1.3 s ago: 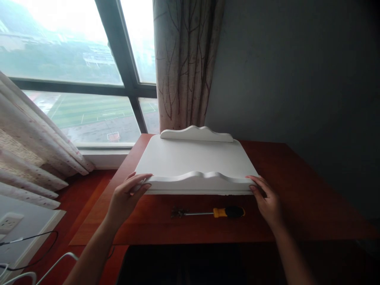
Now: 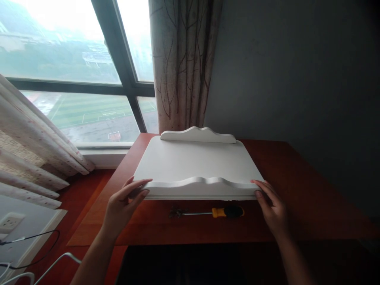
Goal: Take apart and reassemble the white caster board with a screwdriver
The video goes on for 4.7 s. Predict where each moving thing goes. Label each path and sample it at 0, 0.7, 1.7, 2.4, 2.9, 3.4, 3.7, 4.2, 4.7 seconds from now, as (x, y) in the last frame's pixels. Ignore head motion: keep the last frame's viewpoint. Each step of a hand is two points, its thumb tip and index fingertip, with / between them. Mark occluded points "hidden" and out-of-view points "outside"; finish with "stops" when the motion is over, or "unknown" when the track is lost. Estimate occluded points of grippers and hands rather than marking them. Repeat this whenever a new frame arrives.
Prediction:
left hand: (146, 191)/(146, 182) (145, 156)/(146, 162) (146, 152)/(146, 154) (133, 154)/(135, 151) (141, 161)/(142, 151) (139, 155)/(140, 145) (136, 157)/(140, 150) (121, 191)/(121, 185) (166, 214)/(170, 210)
right hand: (256, 193)/(252, 183) (256, 164)/(251, 168) (253, 160)/(251, 163) unknown

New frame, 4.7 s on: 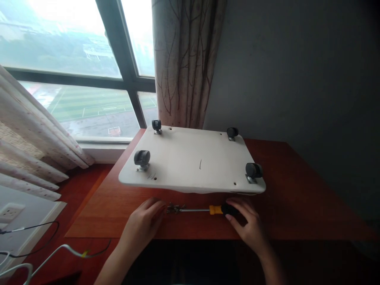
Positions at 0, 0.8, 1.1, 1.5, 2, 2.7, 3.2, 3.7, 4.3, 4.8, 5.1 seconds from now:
yellow and black screwdriver: (215, 210) (219, 208) (218, 209) (217, 210) (218, 209) (219, 208) (220, 208) (222, 207) (225, 206) (221, 206) (221, 205)
metal screw: hidden hidden hidden hidden hidden hidden (179, 206) (182, 206) (184, 201) (227, 181) (241, 179)
left hand: (163, 210)/(167, 206) (167, 208)/(172, 204) (169, 210)/(173, 205) (174, 210)/(179, 206) (174, 211)/(179, 206) (176, 210)/(179, 205) (181, 207)/(180, 203) (183, 206)/(182, 205) (178, 206)/(179, 202) (225, 184)/(229, 183) (237, 180)/(245, 181)
right hand: (230, 214)/(227, 202) (231, 211)/(227, 203) (230, 213)/(225, 204) (228, 214)/(224, 205) (229, 213)/(225, 204) (231, 212)/(227, 203) (232, 213)/(228, 204) (234, 212)/(231, 203) (237, 211)/(234, 202) (233, 210)/(230, 202) (234, 211)/(231, 202)

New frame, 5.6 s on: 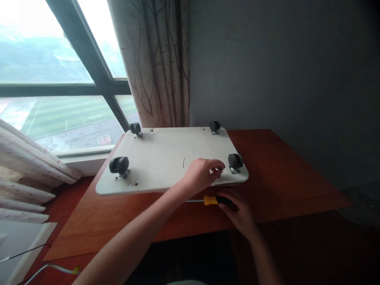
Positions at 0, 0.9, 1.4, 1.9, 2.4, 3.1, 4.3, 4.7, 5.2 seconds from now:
yellow and black screwdriver: (210, 200) (209, 200) (209, 201) (209, 201) (248, 193) hidden (247, 156) (239, 157) (230, 155)
left hand: (219, 172)/(224, 171) (218, 174)/(223, 172) (218, 175)/(223, 174) (215, 176)/(221, 173) (186, 212)/(191, 188) (188, 202)/(193, 181) (191, 202)/(193, 180) stops
right hand: (221, 204)/(218, 196) (220, 204)/(217, 196) (220, 204)/(217, 196) (220, 204)/(217, 196) (266, 194)/(271, 183) unknown

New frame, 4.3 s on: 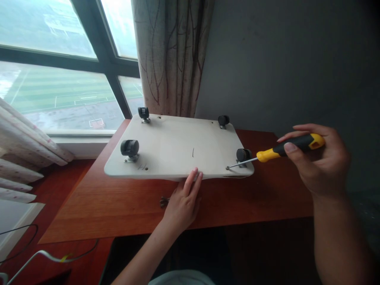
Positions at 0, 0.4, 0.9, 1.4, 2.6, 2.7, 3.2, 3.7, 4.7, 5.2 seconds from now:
yellow and black screwdriver: (267, 155) (260, 155) (251, 152) (253, 151) (256, 153) (264, 153) (259, 186) (245, 200) (237, 198) (236, 201)
left hand: (196, 196)/(201, 174) (196, 196)/(202, 174) (195, 196)/(201, 174) (196, 196)/(201, 174) (195, 197)/(202, 175) (196, 197)/(202, 175) (177, 205)/(184, 193) (167, 201)/(172, 197) (181, 212)/(189, 208) (185, 214)/(192, 213)
right hand: (282, 146)/(295, 128) (271, 145)/(279, 127) (264, 141)/(261, 130) (264, 134)/(264, 121) (266, 132)/(277, 129) (276, 129)/(285, 129) (283, 164)/(280, 166) (262, 183)/(259, 183) (260, 182)/(254, 184) (258, 184)/(253, 185)

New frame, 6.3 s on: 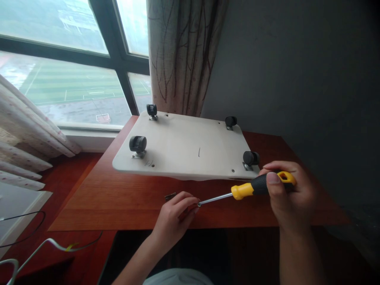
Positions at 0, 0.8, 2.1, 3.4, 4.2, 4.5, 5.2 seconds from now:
yellow and black screwdriver: (242, 191) (272, 115) (235, 101) (240, 100) (242, 99) (238, 100) (238, 100)
metal screw: (197, 205) (220, 131) (220, 121) stops
left hand: (195, 207)/(201, 205) (219, 132)/(220, 133) (219, 128)/(218, 124) (164, 186)/(174, 175) stops
right hand: (266, 172)/(264, 170) (315, 90)/(305, 88) (238, 83)/(242, 83) (247, 81)/(250, 84) (249, 80)/(252, 82) (244, 80)/(246, 82) (244, 81)/(247, 83)

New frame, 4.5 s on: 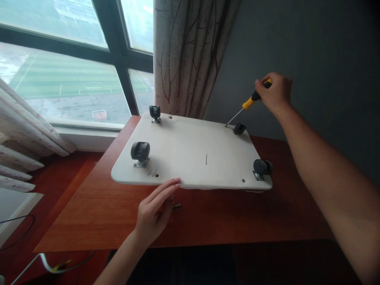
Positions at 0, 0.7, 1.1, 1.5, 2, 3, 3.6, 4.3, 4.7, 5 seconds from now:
yellow and black screwdriver: (248, 103) (248, 103) (247, 104) (244, 105) (243, 104) (242, 103) (240, 103) (242, 103) stops
right hand: (256, 83)/(258, 85) (256, 84)/(259, 85) (255, 84)/(259, 86) (248, 87)/(252, 88) (249, 90)/(250, 84) (243, 84)/(248, 85) (242, 89)/(244, 85) (244, 85)/(245, 86) stops

